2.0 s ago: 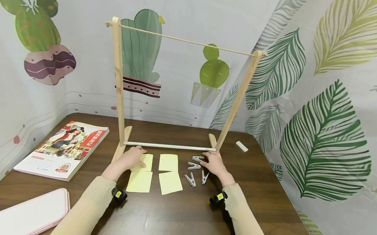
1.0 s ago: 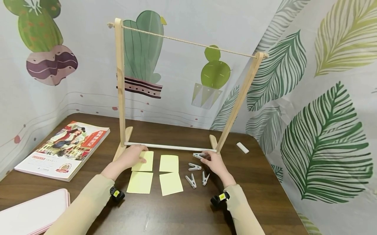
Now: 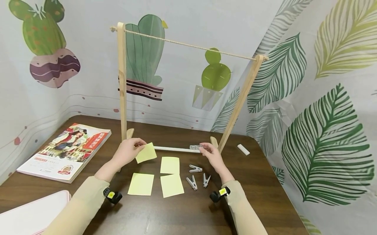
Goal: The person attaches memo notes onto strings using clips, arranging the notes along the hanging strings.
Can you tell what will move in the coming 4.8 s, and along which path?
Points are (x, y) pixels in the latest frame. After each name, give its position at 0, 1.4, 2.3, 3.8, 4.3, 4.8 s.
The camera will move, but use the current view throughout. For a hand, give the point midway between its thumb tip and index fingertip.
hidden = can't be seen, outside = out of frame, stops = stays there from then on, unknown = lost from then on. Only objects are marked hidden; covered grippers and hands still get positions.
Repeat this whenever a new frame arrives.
yellow memo note: (146, 153) (148, 101) (147, 67) (145, 58) stops
gray plastic clip: (196, 148) (166, 86) (153, 27) (147, 35) (147, 38) (146, 40)
left hand: (145, 146) (137, 97) (135, 60) (132, 50) stops
right hand: (201, 147) (170, 83) (154, 20) (147, 24) (147, 24) (144, 27)

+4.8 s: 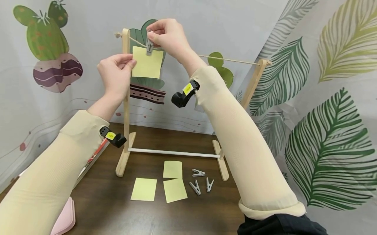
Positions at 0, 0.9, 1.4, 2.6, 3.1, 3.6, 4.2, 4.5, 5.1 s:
left hand: (135, 55) (135, 56) (137, 68) (161, 133) (167, 150) (172, 160) (172, 162) (172, 163) (172, 166)
right hand: (148, 32) (150, 25) (157, 27) (198, 113) (200, 139) (201, 155) (198, 165) (197, 169) (195, 173)

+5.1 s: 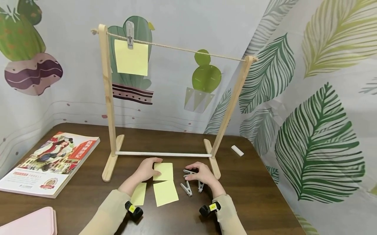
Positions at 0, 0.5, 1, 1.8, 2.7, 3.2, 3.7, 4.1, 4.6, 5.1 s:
yellow memo note: (163, 172) (163, 172) (162, 171) (161, 168) (162, 167) (164, 159) (162, 148) (160, 137) (163, 120) (169, 98)
gray plastic clip: (190, 174) (190, 174) (191, 171) (191, 165) (189, 165) (187, 161) (186, 146) (184, 131) (182, 99) (183, 70)
left hand: (162, 168) (161, 168) (161, 168) (160, 161) (162, 160) (161, 157) (158, 147) (155, 136) (157, 118) (162, 98)
right hand: (186, 174) (185, 175) (187, 172) (190, 164) (190, 162) (188, 160) (188, 144) (187, 127) (186, 96) (187, 65)

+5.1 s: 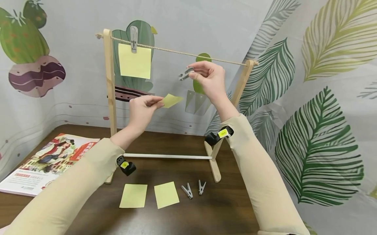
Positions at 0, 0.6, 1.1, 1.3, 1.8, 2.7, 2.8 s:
yellow memo note: (171, 101) (174, 77) (171, 68) (169, 68) stops
gray plastic clip: (186, 74) (182, 46) (179, 41) (178, 42) (173, 48) stops
left hand: (164, 100) (165, 75) (161, 65) (160, 66) (157, 65) stops
right hand: (189, 69) (185, 38) (182, 31) (181, 31) (175, 37) (170, 41) (170, 37)

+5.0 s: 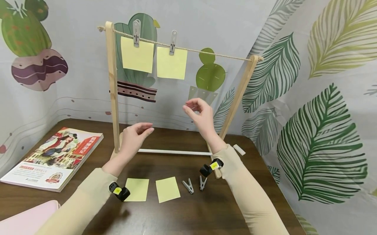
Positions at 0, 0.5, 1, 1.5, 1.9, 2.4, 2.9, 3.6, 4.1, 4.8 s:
gray plastic clip: (188, 186) (188, 186) (188, 186) (188, 186) (188, 186) (189, 186) (188, 184) (187, 182) (187, 182) (187, 178)
left hand: (153, 127) (148, 143) (146, 153) (148, 165) (146, 174) (144, 185) stops
right hand: (185, 105) (188, 128) (186, 149) (186, 161) (187, 173) (188, 183) (185, 182) (185, 182) (185, 182) (183, 179)

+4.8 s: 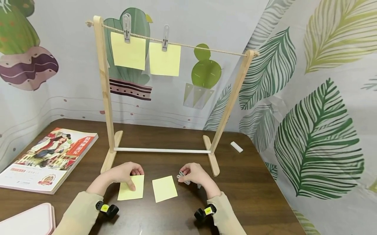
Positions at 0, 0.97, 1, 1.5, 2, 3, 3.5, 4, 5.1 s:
yellow memo note: (131, 187) (136, 181) (136, 181) (139, 172) (152, 150) (180, 111) (190, 94) (195, 80) (193, 71)
gray plastic clip: (183, 178) (182, 171) (182, 171) (186, 160) (193, 144) (201, 96) (206, 73) (210, 50) (200, 44)
left hand: (139, 185) (141, 178) (141, 177) (144, 165) (153, 145) (176, 105) (184, 87) (189, 73) (185, 64)
right hand: (180, 178) (180, 167) (180, 167) (185, 158) (192, 142) (203, 92) (210, 67) (215, 42) (203, 33)

